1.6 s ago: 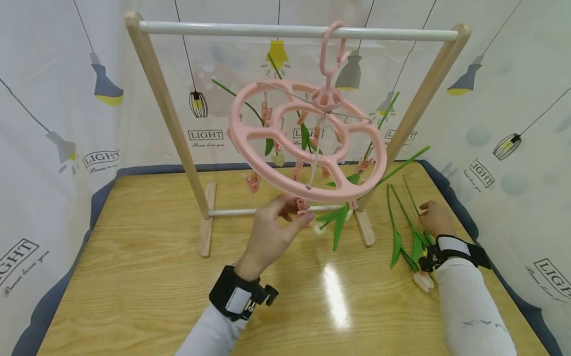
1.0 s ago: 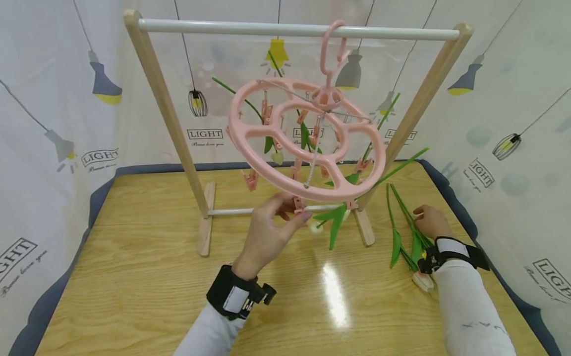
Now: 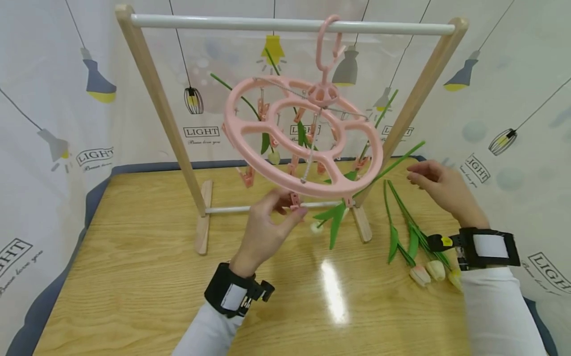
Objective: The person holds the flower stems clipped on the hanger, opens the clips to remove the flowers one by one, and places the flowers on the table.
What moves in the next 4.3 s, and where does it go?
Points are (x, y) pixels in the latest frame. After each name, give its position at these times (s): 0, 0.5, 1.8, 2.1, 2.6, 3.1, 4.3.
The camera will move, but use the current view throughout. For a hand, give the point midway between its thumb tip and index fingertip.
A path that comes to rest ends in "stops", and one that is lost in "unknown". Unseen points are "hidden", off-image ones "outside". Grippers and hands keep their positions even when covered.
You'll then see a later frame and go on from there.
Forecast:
white tulip with long leaves: (357, 193) (357, 193) (323, 208) (323, 210) (324, 205) (333, 206) (352, 196)
left hand: (304, 203) (302, 198) (312, 199) (311, 191) (313, 205) (319, 209) (320, 207)
right hand: (402, 173) (370, 185) (345, 201) (340, 204) (333, 200) (342, 199) (327, 208)

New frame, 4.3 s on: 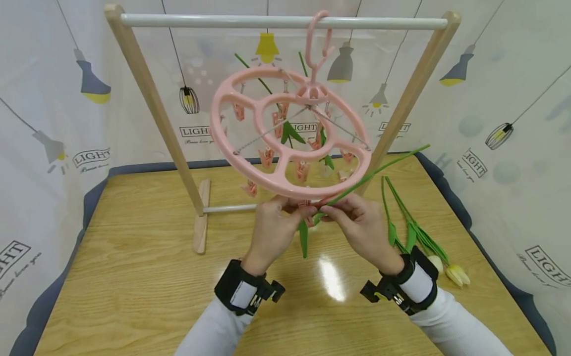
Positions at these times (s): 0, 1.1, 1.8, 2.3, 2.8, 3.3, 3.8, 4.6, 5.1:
white tulip with long leaves: (346, 193) (352, 200) (394, 181) (424, 168) (437, 162) (435, 166) (425, 180) (417, 207) (409, 214)
left hand: (315, 204) (310, 203) (305, 204) stops
right hand: (322, 205) (348, 194) (392, 165) (419, 152) (434, 143) (426, 146) (413, 159) (402, 187) (398, 197)

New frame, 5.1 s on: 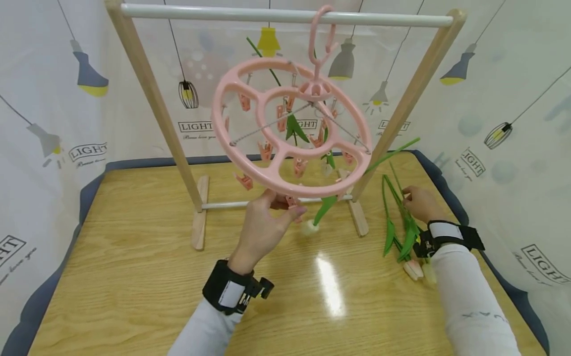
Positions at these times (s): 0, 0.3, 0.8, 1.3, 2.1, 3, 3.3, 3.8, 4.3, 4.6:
white tulip with long leaves: (408, 213) (404, 217) (397, 217) (399, 218) (407, 228) hidden hidden hidden hidden hidden
white tulip: (355, 178) (355, 178) (355, 178) (355, 178) (355, 178) (350, 186) (344, 190) (341, 197) (335, 199) (333, 202)
left hand: (302, 201) (302, 201) (301, 202) (302, 200) (299, 201) (289, 199) (303, 205) (320, 193) (318, 197) (317, 198)
right hand: (397, 195) (395, 198) (390, 203) (390, 202) (375, 190) (339, 191) (333, 195) (328, 201) (326, 203) (324, 206)

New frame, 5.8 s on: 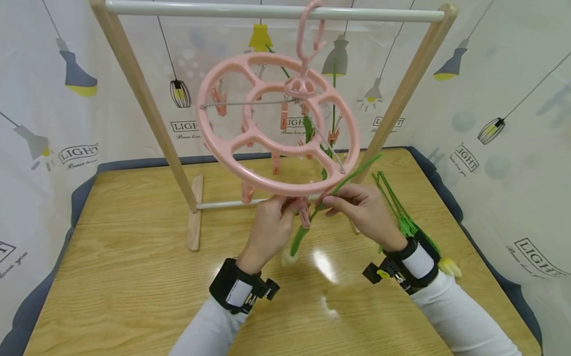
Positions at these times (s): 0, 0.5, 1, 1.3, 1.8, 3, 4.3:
white tulip: (326, 199) (325, 199) (342, 189) (358, 184) (385, 172) (406, 175) (388, 205)
left hand: (306, 198) (302, 197) (297, 198) (296, 200) (293, 198) stops
right hand: (323, 199) (322, 200) (337, 191) (353, 180) (380, 163) (401, 155) (378, 181)

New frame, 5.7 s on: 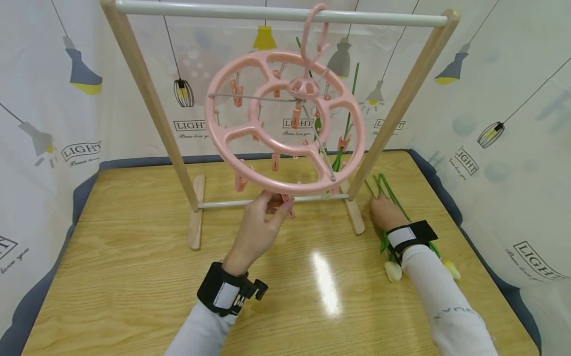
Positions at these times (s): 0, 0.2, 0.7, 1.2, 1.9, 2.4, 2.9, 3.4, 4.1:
pink tulip: (346, 133) (346, 133) (346, 133) (346, 133) (348, 143) (358, 148) (362, 155) (357, 169) (335, 180)
left hand: (293, 199) (293, 198) (294, 199) (290, 202) (280, 201) (279, 200) (287, 206) (305, 209) (316, 195)
right hand: (370, 207) (368, 206) (362, 204) (373, 193) (345, 151) (345, 150) (340, 161) (333, 173) (312, 185)

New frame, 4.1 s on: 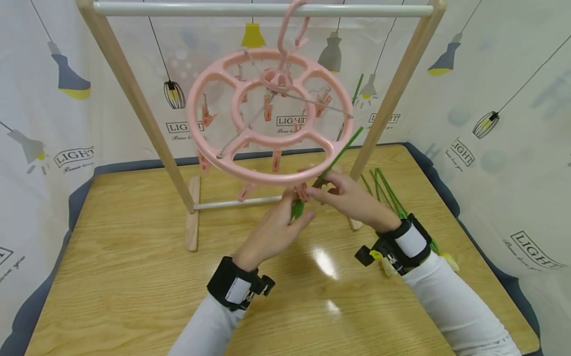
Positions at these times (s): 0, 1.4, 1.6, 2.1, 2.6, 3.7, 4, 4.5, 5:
pink tulip: (321, 178) (315, 181) (315, 181) (317, 180) (325, 174) (312, 186) (329, 180) (368, 164) (393, 159)
left hand: (309, 193) (291, 190) (290, 191) (290, 190) (289, 190) (285, 188) (283, 189) (277, 187) (276, 189)
right hand: (304, 183) (302, 186) (306, 185) (298, 187) (300, 185) (308, 188) (323, 182) (364, 157) (392, 145)

